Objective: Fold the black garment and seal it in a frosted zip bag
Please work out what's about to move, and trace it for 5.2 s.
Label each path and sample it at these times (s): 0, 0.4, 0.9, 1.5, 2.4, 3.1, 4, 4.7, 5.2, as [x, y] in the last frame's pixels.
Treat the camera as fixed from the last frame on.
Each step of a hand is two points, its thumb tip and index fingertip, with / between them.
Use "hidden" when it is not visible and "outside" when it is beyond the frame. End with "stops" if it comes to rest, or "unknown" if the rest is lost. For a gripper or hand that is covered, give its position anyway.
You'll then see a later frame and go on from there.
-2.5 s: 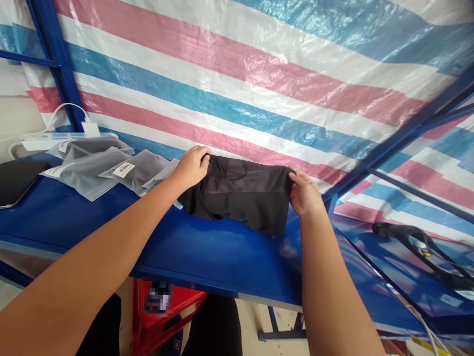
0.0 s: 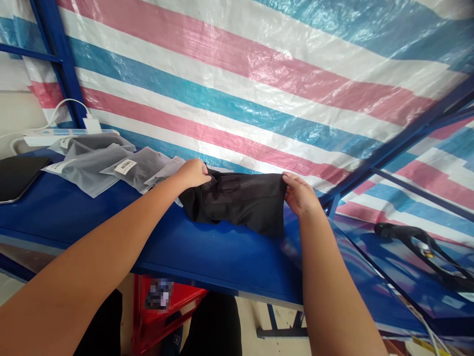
left hand: [211, 179]/[208, 178] [213, 178]/[211, 177] [209, 181]/[218, 177] [209, 182]/[221, 175] [214, 168]/[218, 163] [213, 164]/[218, 159] [213, 163]/[218, 158] [213, 165]/[219, 159] [211, 170]/[218, 164]

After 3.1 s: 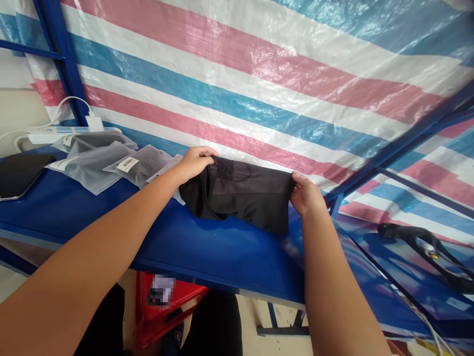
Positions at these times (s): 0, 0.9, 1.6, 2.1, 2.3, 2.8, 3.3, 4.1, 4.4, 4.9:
left hand: [214, 162]/[220, 157] [215, 161]/[220, 156] [215, 163]/[221, 157] [213, 168]/[220, 163] [213, 176]/[223, 167] [210, 182]/[228, 167] [212, 180]/[224, 171] [217, 163]/[218, 158] [213, 156]/[215, 151] [211, 153]/[214, 152]

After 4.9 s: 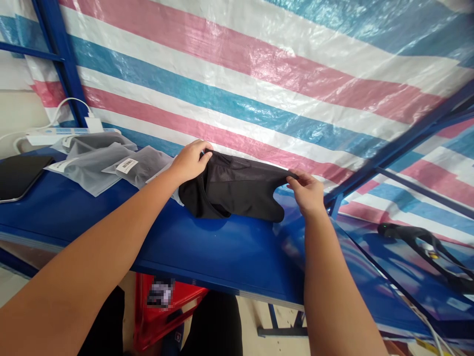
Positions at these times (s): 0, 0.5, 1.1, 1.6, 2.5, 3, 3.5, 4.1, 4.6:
black garment with orange logo: [236, 188] [236, 185] [238, 184] [247, 182] [247, 182] [247, 183] [245, 184] stops
left hand: [210, 154]/[213, 153] [211, 152]/[214, 150] [213, 150]/[215, 147] [218, 146]/[219, 142] [216, 146]/[218, 143] [216, 148]/[218, 143] [216, 149]/[218, 144] [215, 150]/[218, 146] [216, 152]/[219, 149]
right hand: [287, 177]/[292, 173] [295, 171]/[298, 172] [301, 169]/[304, 170] [324, 167]/[327, 161] [324, 163]/[324, 159] [321, 164]/[321, 160] [318, 164]/[318, 161] [317, 164]/[315, 162] [315, 164]/[314, 163]

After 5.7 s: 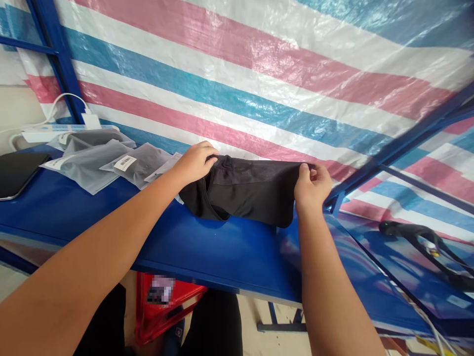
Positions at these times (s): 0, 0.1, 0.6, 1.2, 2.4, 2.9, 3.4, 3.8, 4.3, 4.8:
black garment with orange logo: [240, 190] [239, 190] [240, 191] [240, 192] [239, 200] [238, 202] [236, 202] [237, 202] [238, 201] [243, 200]
left hand: [215, 158]/[221, 157] [215, 159]/[220, 158] [216, 160]/[220, 160] [214, 162]/[219, 161] [216, 176]/[216, 179] [213, 173]/[214, 169] [214, 181]/[215, 176] [223, 189]/[218, 174] [212, 212]/[224, 209] [221, 184]/[226, 186]
right hand: [304, 166]/[303, 167] [303, 166]/[303, 167] [301, 167]/[302, 167] [301, 168]/[300, 165] [277, 186]/[276, 188] [266, 198]/[269, 197] [258, 190]/[265, 184] [265, 195]/[271, 191] stops

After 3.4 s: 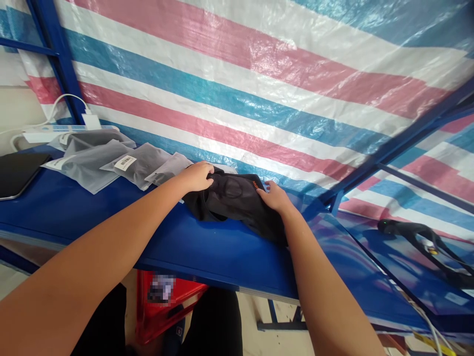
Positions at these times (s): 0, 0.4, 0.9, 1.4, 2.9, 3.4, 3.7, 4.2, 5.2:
black garment with orange logo: [236, 201] [236, 201] [237, 200] [242, 199] [233, 238] [239, 247] [237, 245] [244, 235] [231, 228]
left hand: [213, 181]/[214, 175] [223, 188]/[218, 173] [212, 210]/[224, 207] [220, 183]/[225, 185] [208, 166]/[219, 156] [223, 184]/[213, 166] [217, 186]/[210, 177] [215, 187]/[207, 172] [202, 175]/[203, 173]
right hand: [257, 189]/[265, 183] [265, 194]/[271, 190] [262, 195]/[267, 191] [265, 197]/[270, 192] [262, 196]/[260, 199] [259, 211]/[258, 210] [239, 196]/[242, 200] [259, 187]/[259, 191] [253, 189]/[258, 195]

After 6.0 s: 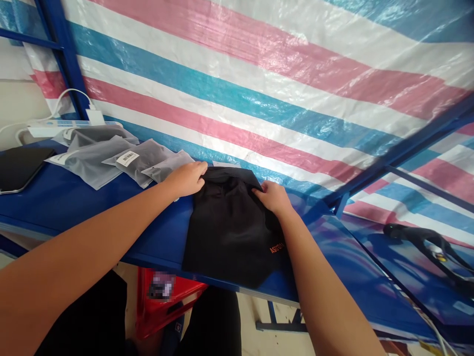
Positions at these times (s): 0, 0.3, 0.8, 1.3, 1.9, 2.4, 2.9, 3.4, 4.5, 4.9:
black garment with orange logo: [233, 227] [233, 227] [236, 226] [237, 230] [234, 230] [228, 218] stops
left hand: [198, 178]/[202, 177] [195, 183]/[198, 182] [204, 171]/[200, 170] [205, 187]/[203, 176] [208, 181]/[216, 179] [218, 186]/[216, 178] [206, 179]/[209, 181] [200, 178]/[202, 181] stops
right hand: [255, 192]/[263, 194] [254, 194]/[263, 196] [263, 184]/[267, 187] [254, 192]/[254, 194] [259, 191]/[267, 194] [241, 187]/[239, 179] [254, 191]/[248, 185] [260, 194]/[251, 187] [262, 196]/[253, 190] [258, 187]/[252, 185]

